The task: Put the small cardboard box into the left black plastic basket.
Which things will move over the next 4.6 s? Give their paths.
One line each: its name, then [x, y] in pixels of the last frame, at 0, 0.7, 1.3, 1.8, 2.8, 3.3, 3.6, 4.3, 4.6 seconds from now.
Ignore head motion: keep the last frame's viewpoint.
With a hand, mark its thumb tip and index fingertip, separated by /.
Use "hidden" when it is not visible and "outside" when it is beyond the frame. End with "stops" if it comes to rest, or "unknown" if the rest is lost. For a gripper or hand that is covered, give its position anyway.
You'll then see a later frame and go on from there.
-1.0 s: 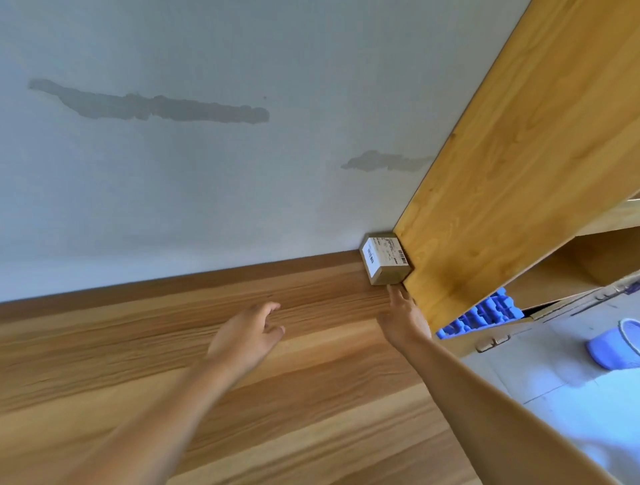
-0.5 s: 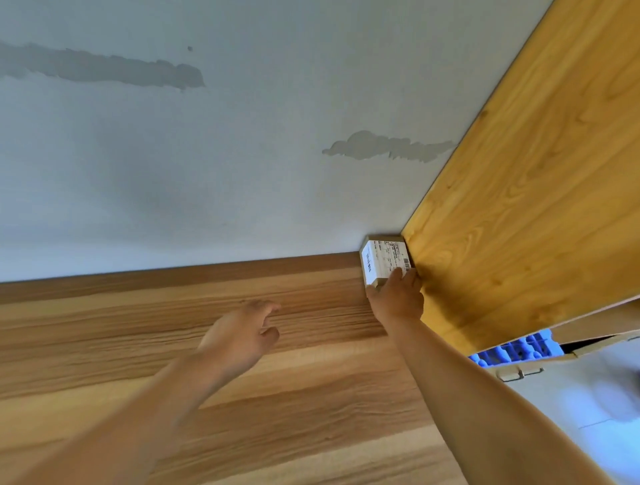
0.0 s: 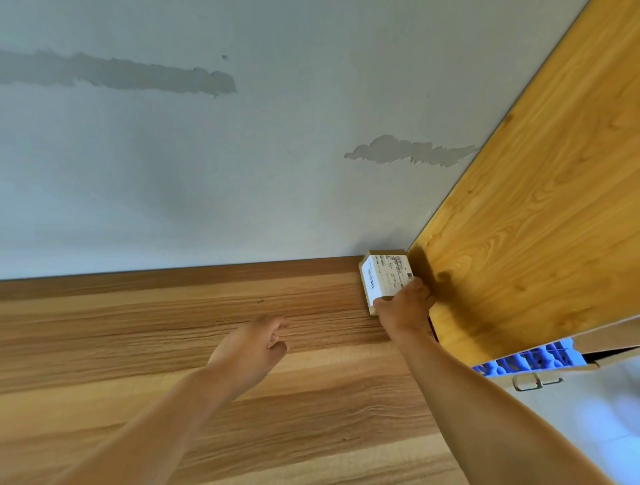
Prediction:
small cardboard box with white label: [386, 280] [191, 285] outside outside hidden hidden hidden hidden hidden
left hand: [287, 335]/[292, 312] [91, 328]/[100, 294] outside unknown
right hand: [379, 301]/[415, 281] [173, 349]/[212, 261] outside outside unknown

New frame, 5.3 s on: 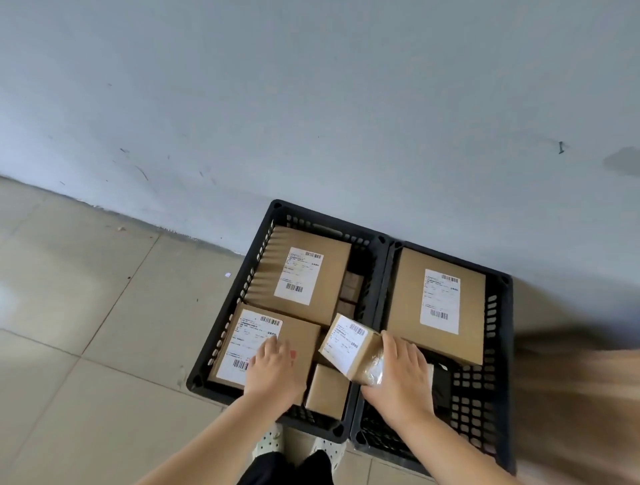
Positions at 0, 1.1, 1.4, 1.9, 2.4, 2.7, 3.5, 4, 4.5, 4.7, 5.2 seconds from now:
small cardboard box with white label: [353, 349] [329, 341] stops
left hand: [298, 372]/[284, 329] [319, 391]/[297, 329] [314, 394]/[296, 330] [294, 341]/[281, 312] [295, 338]/[283, 315] [288, 293]/[284, 272] [283, 299]/[291, 261] [345, 319]/[356, 292] [387, 361]/[403, 336] [397, 397]/[414, 368] [399, 395]/[416, 371]
right hand: [357, 394]/[379, 331] [324, 358]/[334, 317] [318, 374]/[331, 330] [305, 361]/[328, 332] [301, 358]/[324, 332] [318, 303]/[330, 287] [330, 296]/[332, 280] [412, 349]/[417, 324] [426, 355]/[425, 328] [445, 364]/[444, 333] [455, 371]/[447, 339]

